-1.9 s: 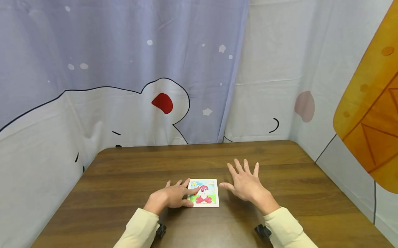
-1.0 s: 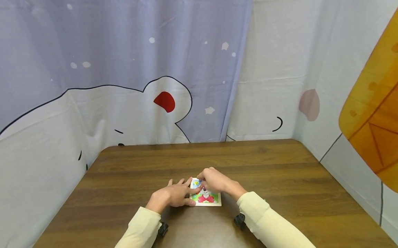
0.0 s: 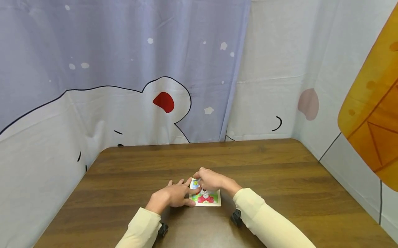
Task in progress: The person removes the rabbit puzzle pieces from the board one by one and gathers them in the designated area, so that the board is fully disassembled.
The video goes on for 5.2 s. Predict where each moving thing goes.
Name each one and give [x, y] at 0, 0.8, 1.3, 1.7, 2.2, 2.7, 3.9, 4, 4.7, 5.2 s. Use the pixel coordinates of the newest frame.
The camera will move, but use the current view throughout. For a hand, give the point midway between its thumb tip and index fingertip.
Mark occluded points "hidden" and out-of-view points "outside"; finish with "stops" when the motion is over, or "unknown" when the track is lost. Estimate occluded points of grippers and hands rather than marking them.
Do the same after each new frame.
blue corner puzzle piece with yellow sun: [196, 183] [202, 176] [228, 178] [229, 176] [229, 177] [229, 177] hidden hidden hidden hidden
right hand: [195, 179] [199, 173] [225, 174] [225, 174] [227, 177] [228, 176] [198, 184] stops

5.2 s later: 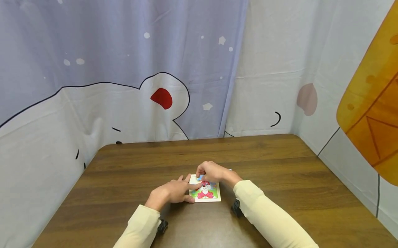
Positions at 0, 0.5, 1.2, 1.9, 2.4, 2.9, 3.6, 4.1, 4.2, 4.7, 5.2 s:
blue and red edge puzzle piece: [202, 178] [202, 177] [236, 172] [239, 172] stops
right hand: [198, 178] [199, 177] [229, 170] [234, 170] [233, 169] [229, 164] [207, 177] [207, 182] [207, 182] [206, 179] [209, 176]

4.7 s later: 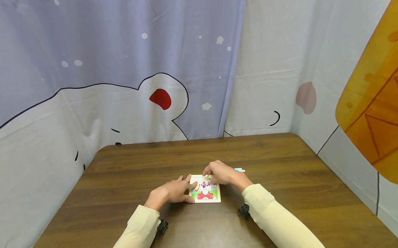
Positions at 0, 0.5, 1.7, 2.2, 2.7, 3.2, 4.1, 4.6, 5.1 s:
pale yellow and blue corner puzzle piece: [210, 179] [212, 179] [249, 172] stops
right hand: [206, 179] [208, 176] [244, 169] [244, 168] [233, 163] [199, 187] [199, 188] [197, 187] [202, 187]

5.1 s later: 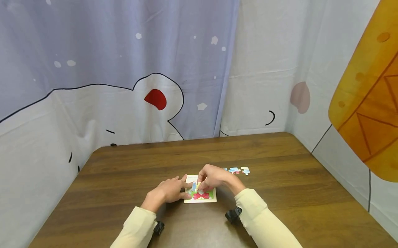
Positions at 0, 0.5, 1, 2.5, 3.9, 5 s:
blue and green edge puzzle piece: [195, 187] [226, 183] [225, 184] hidden [227, 182] [227, 182]
right hand: [198, 187] [225, 181] [224, 183] [197, 185] [195, 186] [198, 180]

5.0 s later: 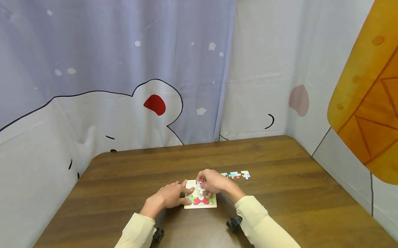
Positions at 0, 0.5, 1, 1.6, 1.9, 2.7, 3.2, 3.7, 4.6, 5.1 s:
rabbit face puzzle piece: [201, 185] [234, 181] [238, 184] stops
white and green edge puzzle piece: [209, 193] [209, 193] [209, 193] [209, 193] [209, 193] [207, 191] [207, 192] [207, 191] [206, 191] [214, 186]
right hand: [198, 184] [229, 180] [236, 182] [234, 182] [233, 179] [203, 189] [204, 193] [205, 192] [206, 193] [210, 186]

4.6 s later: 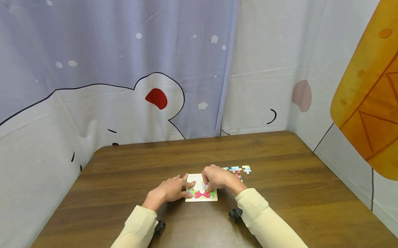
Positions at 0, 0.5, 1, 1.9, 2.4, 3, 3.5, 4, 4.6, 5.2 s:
white and green edge puzzle piece: [207, 185] [215, 181] [252, 175] [248, 180] stops
right hand: [207, 187] [211, 180] [247, 173] [245, 178] [246, 177] [246, 177] [220, 172] [196, 194] [193, 194] [192, 193]

